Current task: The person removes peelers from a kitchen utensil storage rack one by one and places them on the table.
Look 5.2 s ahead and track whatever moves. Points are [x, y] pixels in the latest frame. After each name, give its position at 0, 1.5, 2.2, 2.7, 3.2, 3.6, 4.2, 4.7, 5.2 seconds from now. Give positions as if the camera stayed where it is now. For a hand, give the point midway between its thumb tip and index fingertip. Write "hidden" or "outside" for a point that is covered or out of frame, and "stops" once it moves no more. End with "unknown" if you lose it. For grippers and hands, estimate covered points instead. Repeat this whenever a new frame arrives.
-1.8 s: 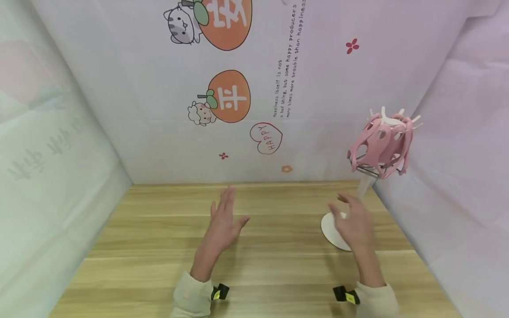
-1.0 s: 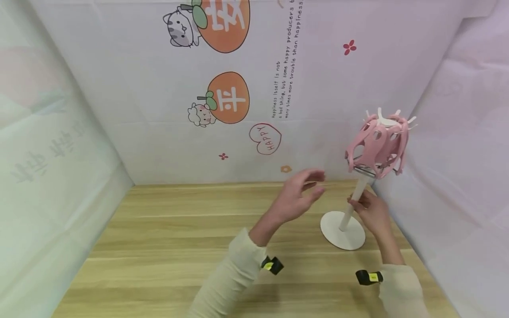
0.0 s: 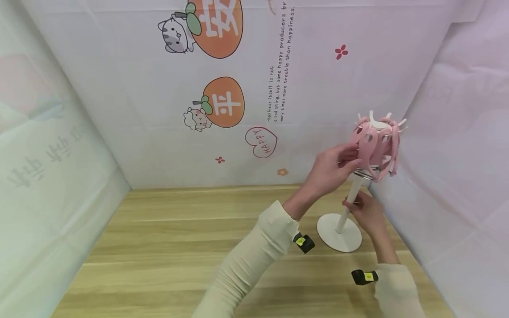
pink peeler: [364, 155] [343, 173] [321, 200] [310, 218] [306, 234] [304, 240] [303, 245] stops
left hand: [368, 155] [348, 172] [326, 198] [315, 216] [310, 230] [308, 237] [308, 244] [304, 242] [304, 226]

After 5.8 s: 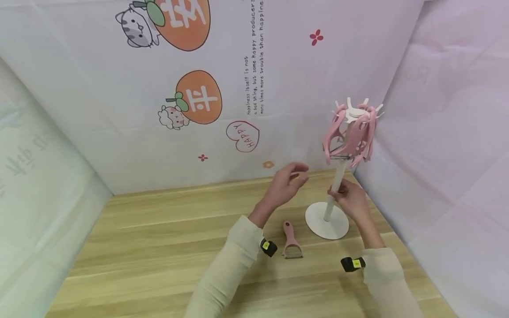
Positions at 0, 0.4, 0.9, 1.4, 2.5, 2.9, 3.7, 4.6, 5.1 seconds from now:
pink peeler: [331, 134] [331, 135] [332, 135] [326, 131] [296, 166] [285, 184] [274, 216] [272, 240] [271, 243]
left hand: [313, 172] [334, 138] [337, 137] [331, 132] [301, 171] [289, 188] [279, 217] [276, 240] [274, 245]

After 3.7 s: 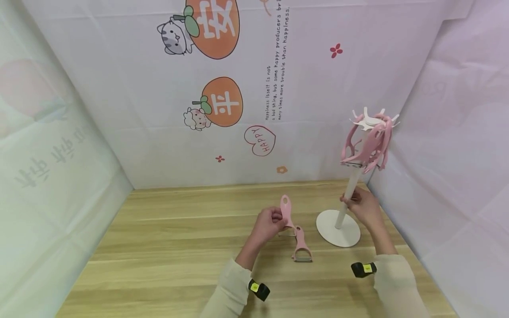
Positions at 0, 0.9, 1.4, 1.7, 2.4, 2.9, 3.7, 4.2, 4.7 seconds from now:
pink peeler: [287, 216] [283, 240] stops
pink peeler: [350, 137] [350, 137] [350, 137] [350, 137] [350, 137] [350, 137] [352, 138] [341, 133] [319, 148]
left hand: [292, 218] [288, 240] [286, 246] [285, 243] [301, 196] [339, 153] [360, 134] [349, 132] [329, 147]

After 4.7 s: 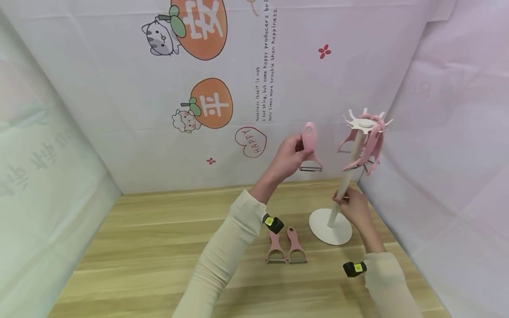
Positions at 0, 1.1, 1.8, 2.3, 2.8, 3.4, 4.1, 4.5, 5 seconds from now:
pink peeler: [309, 148] [281, 195] [265, 223] [258, 239] [257, 243] stops
left hand: [319, 148] [289, 194] [271, 219] [264, 236] [261, 239] [258, 231] [286, 206] [323, 174] [358, 142]

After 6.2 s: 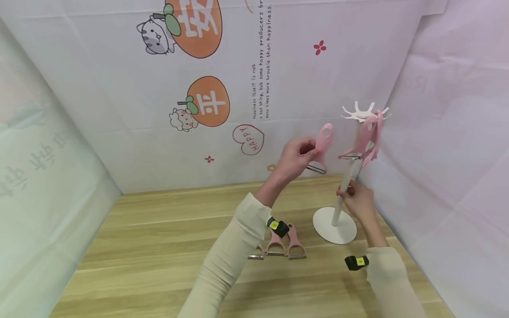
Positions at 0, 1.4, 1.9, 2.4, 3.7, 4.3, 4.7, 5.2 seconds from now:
pink peeler: [321, 148] [267, 199] [252, 214] [237, 231] [233, 241] stops
left hand: [326, 151] [273, 198] [257, 213] [242, 228] [236, 240] [249, 210] [289, 187] [334, 152]

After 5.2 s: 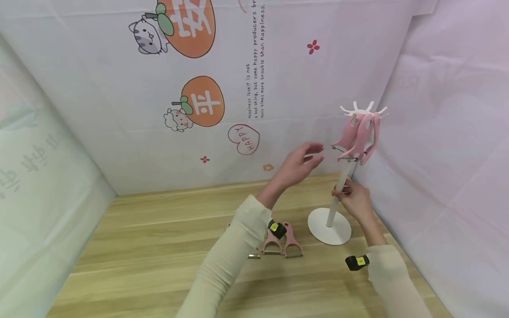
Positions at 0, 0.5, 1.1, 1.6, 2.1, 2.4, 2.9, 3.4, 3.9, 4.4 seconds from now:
pink peeler: [348, 136] [347, 136] [343, 132] [319, 141] [298, 155] [286, 165] [269, 182] [252, 195] [230, 211] [217, 224]
left hand: [328, 151] [350, 134] [347, 132] [324, 141] [302, 156] [292, 166] [274, 181] [257, 193] [234, 209] [220, 222]

